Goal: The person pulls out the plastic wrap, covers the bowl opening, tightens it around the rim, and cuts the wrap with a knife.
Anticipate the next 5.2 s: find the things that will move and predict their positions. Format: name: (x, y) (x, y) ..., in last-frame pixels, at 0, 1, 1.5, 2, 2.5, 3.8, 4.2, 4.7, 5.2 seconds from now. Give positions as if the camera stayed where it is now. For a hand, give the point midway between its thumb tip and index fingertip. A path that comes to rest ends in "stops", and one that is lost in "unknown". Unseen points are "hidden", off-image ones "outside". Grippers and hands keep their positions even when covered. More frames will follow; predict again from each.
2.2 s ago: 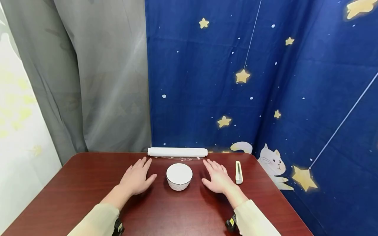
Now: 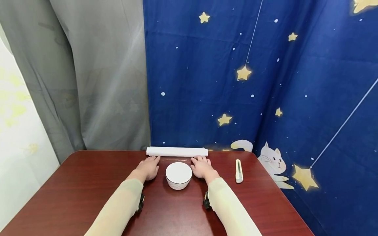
left hand: (155, 162) (153, 165) (154, 162) (153, 163) (154, 161) (153, 157) (153, 155) (153, 153) (153, 151)
right hand: (188, 162) (190, 164) (191, 163) (190, 161) (191, 161) (193, 158) (194, 157) (194, 154) (195, 152)

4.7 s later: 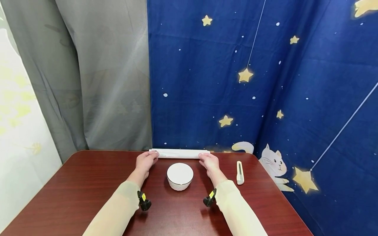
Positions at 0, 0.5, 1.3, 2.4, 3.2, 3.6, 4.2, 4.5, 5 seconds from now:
white roll of plastic wrap: (180, 153) (180, 153) (179, 154) (179, 156) (180, 157) (179, 158) (179, 160) stops
left hand: (155, 154) (155, 152) (154, 149) (154, 148) (152, 152) (152, 154) (150, 157) (150, 158) (150, 161)
right hand: (195, 155) (196, 153) (197, 151) (199, 149) (201, 153) (201, 154) (202, 157) (203, 160) (204, 164)

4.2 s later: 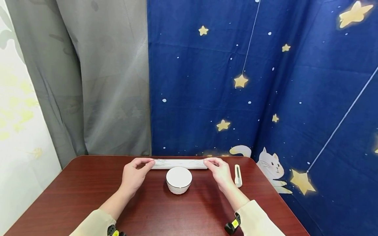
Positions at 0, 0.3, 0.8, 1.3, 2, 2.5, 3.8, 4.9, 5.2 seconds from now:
left hand: (150, 161) (150, 163) (149, 165) (149, 175) (149, 186) (149, 188) (145, 196) (152, 201) (152, 200)
right hand: (201, 161) (201, 164) (203, 168) (203, 176) (202, 184) (203, 185) (200, 199) (193, 197) (192, 195)

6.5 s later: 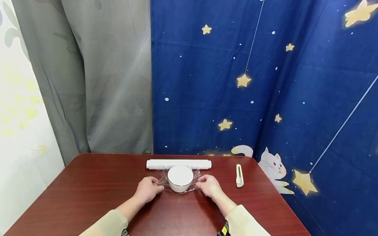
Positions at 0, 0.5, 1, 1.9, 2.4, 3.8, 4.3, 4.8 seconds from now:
left hand: (156, 188) (157, 178) (162, 172) (162, 174) (168, 183) (164, 177) (163, 178) (165, 182)
right hand: (193, 184) (191, 177) (188, 174) (188, 175) (182, 185) (189, 179) stops

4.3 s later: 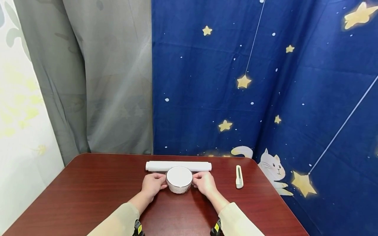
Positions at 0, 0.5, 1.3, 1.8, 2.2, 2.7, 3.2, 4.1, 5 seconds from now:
white roll of plastic wrap: (179, 165) (179, 165) (179, 165) (179, 165) (179, 165) (178, 166) (178, 167) (182, 168) (191, 173)
left hand: (163, 178) (164, 183) (175, 184) stops
right hand: (189, 181) (188, 181) (188, 183) (191, 179) (194, 165) (191, 163) (189, 166) (194, 171) (201, 181)

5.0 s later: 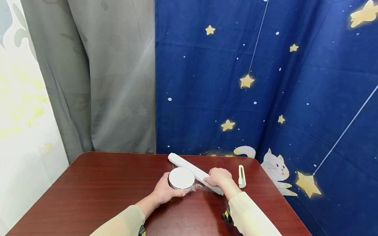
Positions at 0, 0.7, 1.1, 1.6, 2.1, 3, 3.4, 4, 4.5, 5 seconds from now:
white roll of plastic wrap: (194, 172) (197, 179) (197, 181) (197, 182) (198, 182) (200, 183) stops
white bowl with dark rim: (181, 180) (179, 180) (179, 179) (178, 179) (178, 178) (176, 178) stops
left hand: (176, 185) (171, 181) (171, 180) (170, 178) (173, 180) (170, 180) stops
right hand: (204, 181) (201, 190) (199, 192) (198, 194) (198, 194) (199, 195) (199, 196) (193, 175) stops

